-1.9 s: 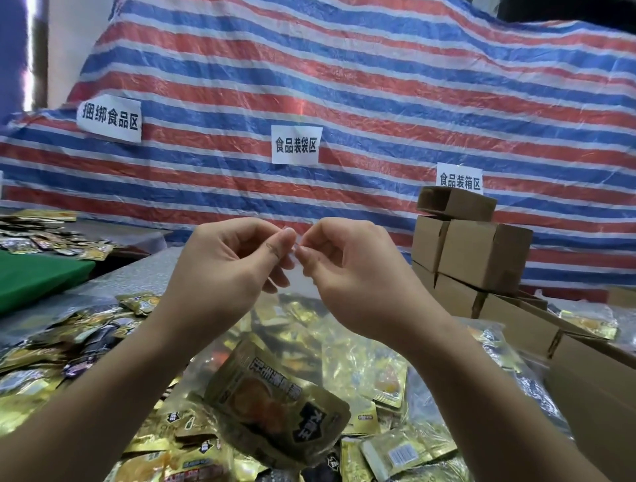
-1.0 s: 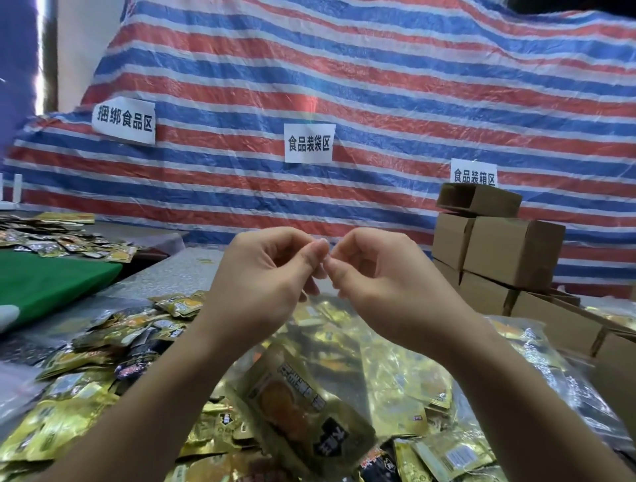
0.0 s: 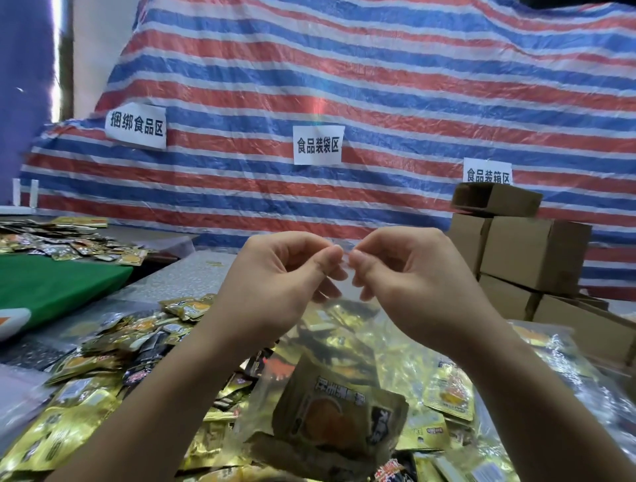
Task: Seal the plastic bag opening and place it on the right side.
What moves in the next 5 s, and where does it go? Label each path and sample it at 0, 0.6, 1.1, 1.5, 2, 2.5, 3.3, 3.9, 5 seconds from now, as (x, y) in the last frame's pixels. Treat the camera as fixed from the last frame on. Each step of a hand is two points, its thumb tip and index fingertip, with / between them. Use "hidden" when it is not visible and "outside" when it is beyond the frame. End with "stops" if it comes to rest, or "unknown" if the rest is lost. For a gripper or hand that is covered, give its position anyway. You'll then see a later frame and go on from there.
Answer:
clear zip bag filled with gold snack packets: (320, 388) (333, 389) (327, 386) (313, 369) (315, 359) (312, 356) (301, 383) (345, 381) (432, 399)
left hand: (341, 249)/(350, 262) (341, 257)/(354, 269) (333, 243)/(342, 262) (314, 231)/(323, 251) (298, 225)/(307, 242) (288, 218)/(295, 239) (316, 248)/(322, 262) (330, 267)/(331, 278) (342, 289)/(347, 304)
right hand: (350, 255)/(345, 271) (340, 263)/(345, 279) (340, 260)/(345, 275) (354, 273)/(360, 291) (385, 306)/(390, 323) (395, 318)/(405, 337) (277, 373)/(312, 284) (339, 367)/(330, 373) (408, 374)/(409, 350)

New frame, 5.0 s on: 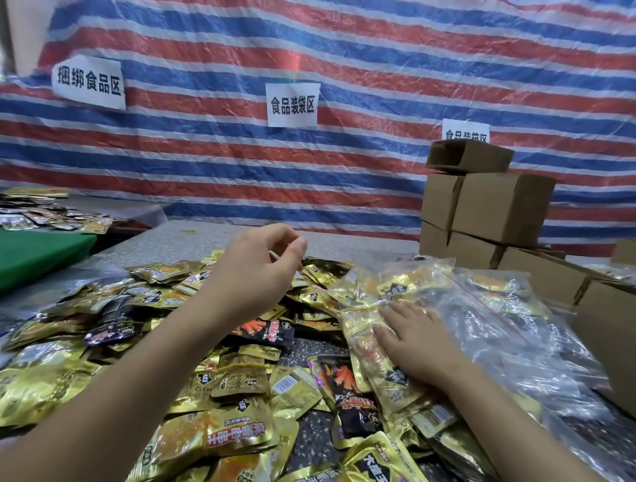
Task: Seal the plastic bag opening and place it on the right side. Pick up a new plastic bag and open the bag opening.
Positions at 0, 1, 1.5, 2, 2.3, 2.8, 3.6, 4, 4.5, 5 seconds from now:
clear zip bag filled with gold snack packets: (396, 343) (391, 363) stops
clear plastic zip bag: hidden hidden hidden outside outside outside outside outside (38, 307) (275, 341)
left hand: (302, 237)/(308, 253) (234, 301)/(234, 321) (24, 341)/outside (15, 357)/outside outside outside (8, 357)/(25, 330) (22, 345)/outside (57, 276)/(77, 273) (255, 310)/(257, 281)
right hand: (375, 322)/(377, 301) (321, 295)/(322, 292) (277, 335)/(273, 335) (281, 340)/(276, 341) (281, 343)/(277, 348) (277, 346)/(273, 355) (277, 348)/(273, 359) (276, 349)/(274, 362) (275, 348)/(271, 360) (305, 321)/(298, 347)

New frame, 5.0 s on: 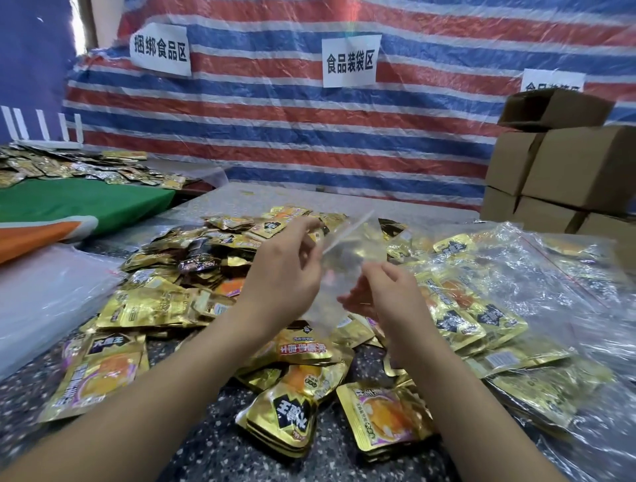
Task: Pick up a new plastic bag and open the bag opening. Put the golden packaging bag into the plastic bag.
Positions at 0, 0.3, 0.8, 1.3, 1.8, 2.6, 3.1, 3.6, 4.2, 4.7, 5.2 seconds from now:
clear plastic zip bag: (343, 268) (343, 289) (356, 281) (345, 285) (337, 290) (324, 298) (325, 296) (335, 283) (336, 282) (352, 287) (357, 259)
left hand: (321, 247)/(323, 222) (335, 281)/(341, 260) (343, 292)/(341, 299) (331, 287)/(330, 297) (337, 315)/(321, 315) (331, 304)/(334, 318) (329, 295)/(329, 309) (312, 270)/(309, 290) (289, 261)/(287, 259) (312, 299)/(328, 302) (289, 264)/(314, 235)
right hand: (364, 263)/(357, 285) (356, 255)/(337, 285) (348, 283)/(344, 302) (330, 284)/(324, 299) (332, 295)/(322, 308) (330, 298)/(329, 313) (329, 296)/(331, 314) (361, 283)/(369, 306) (366, 278)/(377, 297) (370, 275)/(374, 298) (361, 277)/(354, 328)

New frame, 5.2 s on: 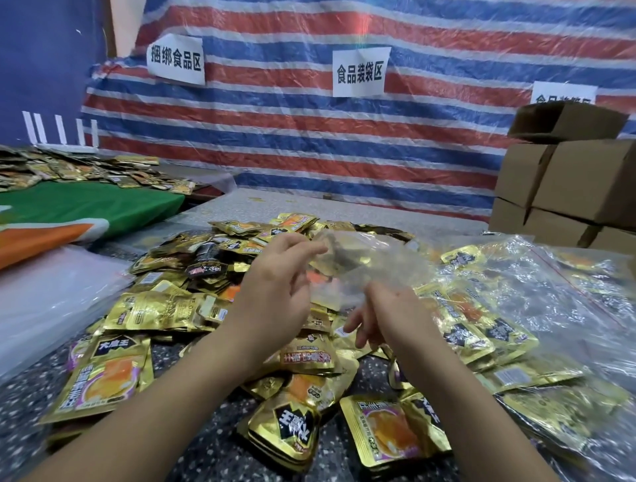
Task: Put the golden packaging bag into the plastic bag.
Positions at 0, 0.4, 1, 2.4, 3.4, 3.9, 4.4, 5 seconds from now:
clear plastic zip bag: (363, 268) (362, 276) (349, 274) (367, 297) (357, 310) (332, 297) (330, 293) (320, 283)
bundle of gold snack packets: (293, 356) (293, 356) (259, 356) (310, 189) (350, 260) (317, 321) (315, 320) (305, 316)
left hand: (295, 271)/(320, 243) (319, 270)/(320, 256) (290, 258)/(297, 245) (299, 273)/(308, 267) (294, 258)/(308, 240) (290, 240)/(300, 226) (295, 234)/(298, 225) (286, 223)/(298, 232)
right hand: (367, 286)/(358, 337) (357, 287)/(358, 322) (266, 386)/(261, 331) (314, 207)/(308, 185) (363, 261)/(368, 277) (332, 250)/(345, 265) (330, 247)/(346, 266) (322, 228)/(337, 239)

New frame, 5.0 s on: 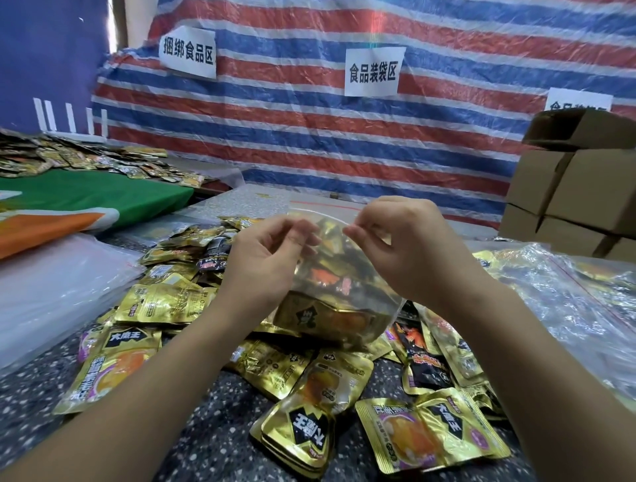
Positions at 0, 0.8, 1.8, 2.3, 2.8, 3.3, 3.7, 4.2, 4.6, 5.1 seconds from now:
clear plastic zip bag: (340, 283) (354, 284) (367, 264) (355, 287) (353, 287) (353, 289) (348, 298) (347, 299) (346, 301) (345, 294)
bundle of gold snack packets: (330, 318) (329, 328) (335, 333) stops
bundle of gold snack packets with pinched waist: (315, 407) (304, 417) (317, 322) (421, 161) (421, 172) (428, 180) (370, 223) (369, 223) (374, 232) (387, 241)
left hand: (307, 220)/(319, 229) (312, 235)/(321, 243) (313, 237)/(319, 244) (318, 243)/(319, 256) (320, 241)/(321, 252) (323, 242)/(324, 254) (322, 241)/(324, 256) (322, 243)/(338, 250) (319, 245)/(339, 254) (316, 236)/(333, 250)
right hand: (345, 226)/(358, 238) (313, 424)/(280, 385) (318, 343)/(318, 324) (432, 156)/(423, 141) (424, 156)/(422, 149) (426, 163)/(428, 154) (361, 217)/(355, 198) (368, 215)/(357, 200) (388, 217)/(365, 203) (400, 227)/(380, 216)

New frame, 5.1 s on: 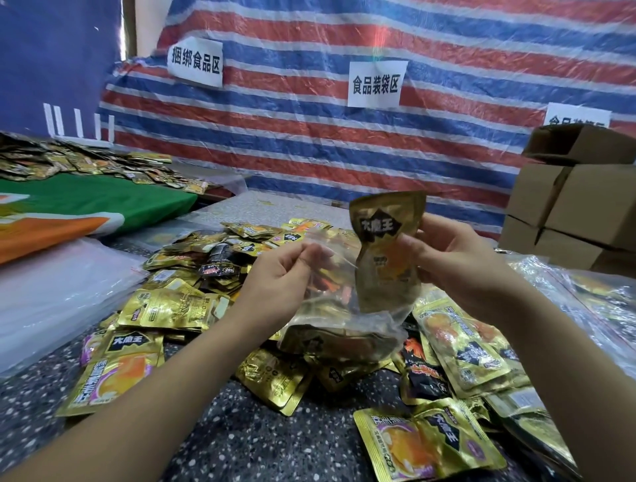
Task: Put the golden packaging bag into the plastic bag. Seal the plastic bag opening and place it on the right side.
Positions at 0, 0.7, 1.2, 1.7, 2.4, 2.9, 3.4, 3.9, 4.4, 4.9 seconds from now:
clear plastic zip bag: (346, 303) (340, 307) (341, 308) (348, 320) (358, 290) (360, 303) (359, 280) (381, 290) (370, 281) (383, 278)
bundle of gold snack packets: (338, 343) (336, 346) (334, 346) (333, 350) (343, 342) (347, 371) (338, 339) (365, 342) (350, 332) (359, 327)
bundle of gold snack packets with pinched waist: (388, 252) (375, 271) (378, 275) (373, 308) (361, 307) (360, 332) (358, 311) (384, 320) (370, 309) (387, 308)
left hand: (318, 245)/(334, 259) (318, 247)/(336, 263) (323, 246)/(345, 262) (330, 255)/(353, 264) (338, 193)/(355, 216) (341, 195)/(362, 216) (367, 155)/(379, 177) (375, 182)/(382, 199) (395, 169)/(401, 180) (402, 170)/(408, 182)
right hand: (400, 238)/(380, 228) (379, 254)/(359, 249) (378, 255)/(362, 254) (353, 288)/(367, 297) (356, 252)/(375, 242) (410, 204)/(412, 189) (393, 174)/(396, 190) (402, 194)/(402, 209) (401, 171)/(401, 185) (404, 171)/(406, 187)

